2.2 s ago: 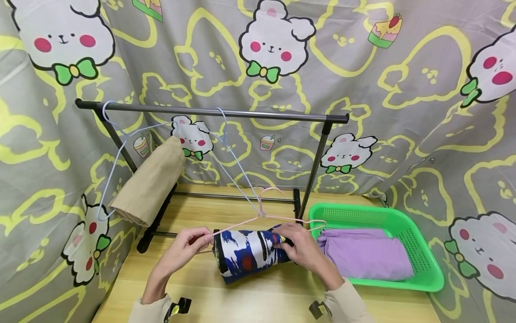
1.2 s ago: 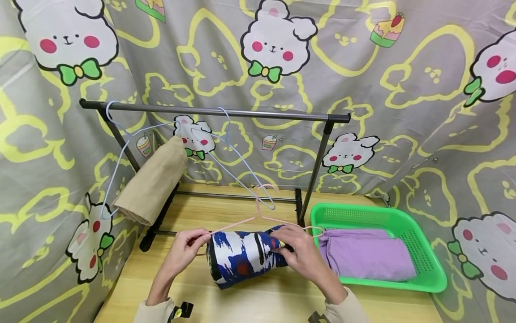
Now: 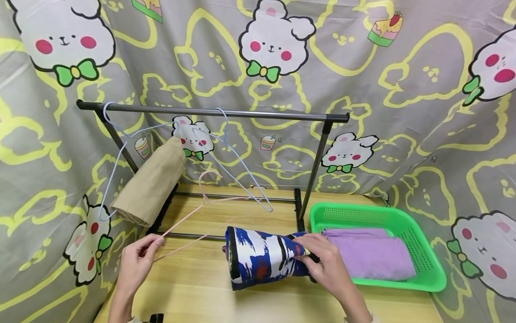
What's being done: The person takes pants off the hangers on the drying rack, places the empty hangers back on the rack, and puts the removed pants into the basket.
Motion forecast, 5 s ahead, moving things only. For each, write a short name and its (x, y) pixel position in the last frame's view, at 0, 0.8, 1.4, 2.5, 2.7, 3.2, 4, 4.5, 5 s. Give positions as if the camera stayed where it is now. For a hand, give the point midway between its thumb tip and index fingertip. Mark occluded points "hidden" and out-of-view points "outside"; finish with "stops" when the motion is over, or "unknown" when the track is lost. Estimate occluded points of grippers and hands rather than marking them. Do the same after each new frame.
blue and white patterned pants: (266, 257) (263, 262) (259, 265) (260, 261) (262, 262) (264, 270) (273, 276) (304, 260) (339, 247)
pink wire hanger: (205, 210) (169, 172) (159, 150) (167, 152) stops
left hand: (161, 243) (130, 219) (132, 191) (172, 218) (221, 245) (257, 270) (259, 272) (292, 262) (325, 244)
right hand: (295, 251) (293, 256) (286, 259) (289, 258) (290, 259) (285, 262) (287, 275) (324, 255) (364, 244)

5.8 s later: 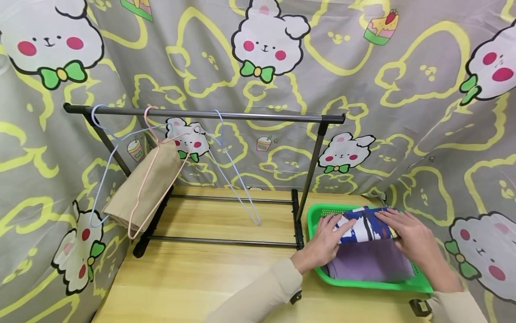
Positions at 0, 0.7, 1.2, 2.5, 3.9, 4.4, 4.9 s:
blue and white patterned pants: (364, 225) (361, 249) (358, 254) (358, 255) (376, 258) stops
left hand: (349, 234) (353, 263) (344, 272) (261, 254) (146, 242) (126, 230) (98, 206)
right hand: (392, 226) (381, 257) (375, 258) (366, 249) (313, 167) stops

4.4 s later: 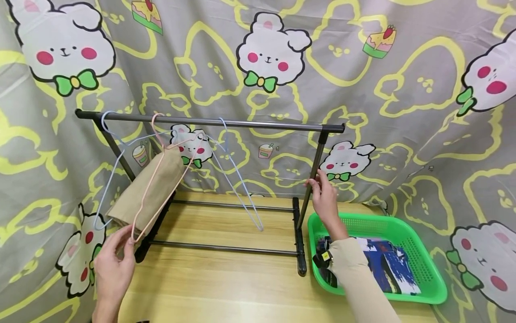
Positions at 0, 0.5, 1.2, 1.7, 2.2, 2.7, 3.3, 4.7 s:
khaki pants: (149, 193) (149, 193) (149, 193) (149, 193) (151, 191) (144, 185) (151, 214) (189, 252)
light blue wire hanger: (127, 153) (127, 153) (127, 152) (128, 151) (125, 152) (109, 145) (124, 177) (181, 209)
left hand: (129, 234) (104, 208) (118, 201) (118, 202) (111, 200) (95, 205) (102, 240) (146, 267)

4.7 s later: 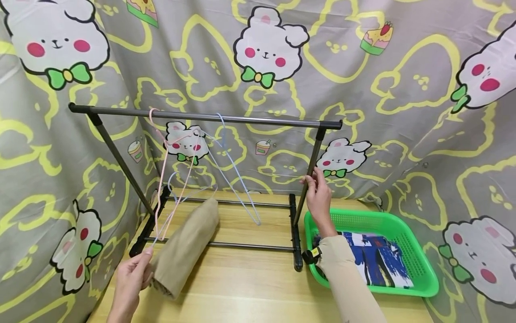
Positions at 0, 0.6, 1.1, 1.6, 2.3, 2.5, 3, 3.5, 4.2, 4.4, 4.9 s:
khaki pants: (186, 249) (198, 251) (203, 251) (199, 255) (205, 257) (206, 257) (209, 260) stops
light blue wire hanger: (177, 205) (190, 214) (197, 216) (198, 217) (211, 219) (214, 219) (218, 221) (218, 221) (223, 222) (224, 222) (216, 215)
left hand: (142, 264) (150, 267) (151, 264) (148, 265) (154, 255) (157, 251) (161, 248) (161, 247) (167, 248) stops
right hand: (309, 172) (313, 176) (262, 230) (223, 230) (231, 241) (233, 241) (236, 243) (235, 246) (234, 252) (237, 248) (238, 245)

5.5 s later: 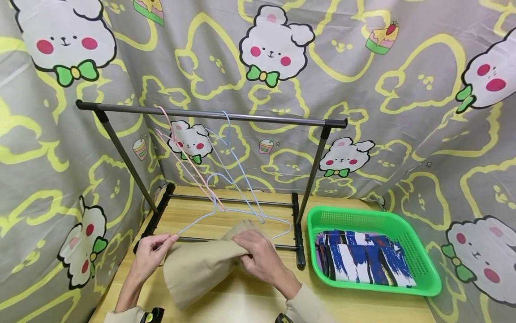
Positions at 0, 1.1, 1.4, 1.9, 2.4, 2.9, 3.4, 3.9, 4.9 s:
khaki pants: (210, 265) (223, 264) (221, 270) (226, 277) (233, 274) (242, 273) (247, 272) (247, 274) (253, 273)
light blue wire hanger: (215, 215) (207, 217) (208, 217) (198, 214) (171, 206) (145, 181) (127, 163) (123, 145) (126, 147)
left hand: (165, 247) (162, 244) (160, 248) (157, 248) (137, 249) (118, 234) (103, 217) (101, 197) (107, 200)
right hand: (237, 249) (253, 257) (252, 260) (251, 260) (263, 256) (271, 256) (276, 258) (276, 260) (283, 260)

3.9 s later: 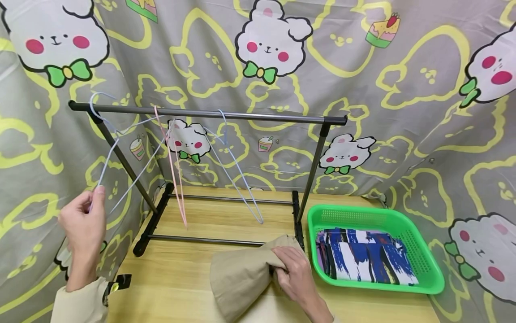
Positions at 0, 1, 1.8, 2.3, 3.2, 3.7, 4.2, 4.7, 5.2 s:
khaki pants: (247, 275) (253, 273) (258, 272) (260, 271) (262, 274) (261, 281) (258, 291) (261, 293) (278, 285)
light blue wire hanger: (119, 145) (122, 148) (124, 155) (134, 150) stops
left hand: (97, 199) (103, 203) (76, 222) (149, 234) (250, 266) (255, 277) (243, 289) (245, 292) (258, 282)
right hand: (276, 260) (283, 260) (287, 258) (291, 257) (288, 260) (279, 269) (275, 287) (282, 294) (300, 280)

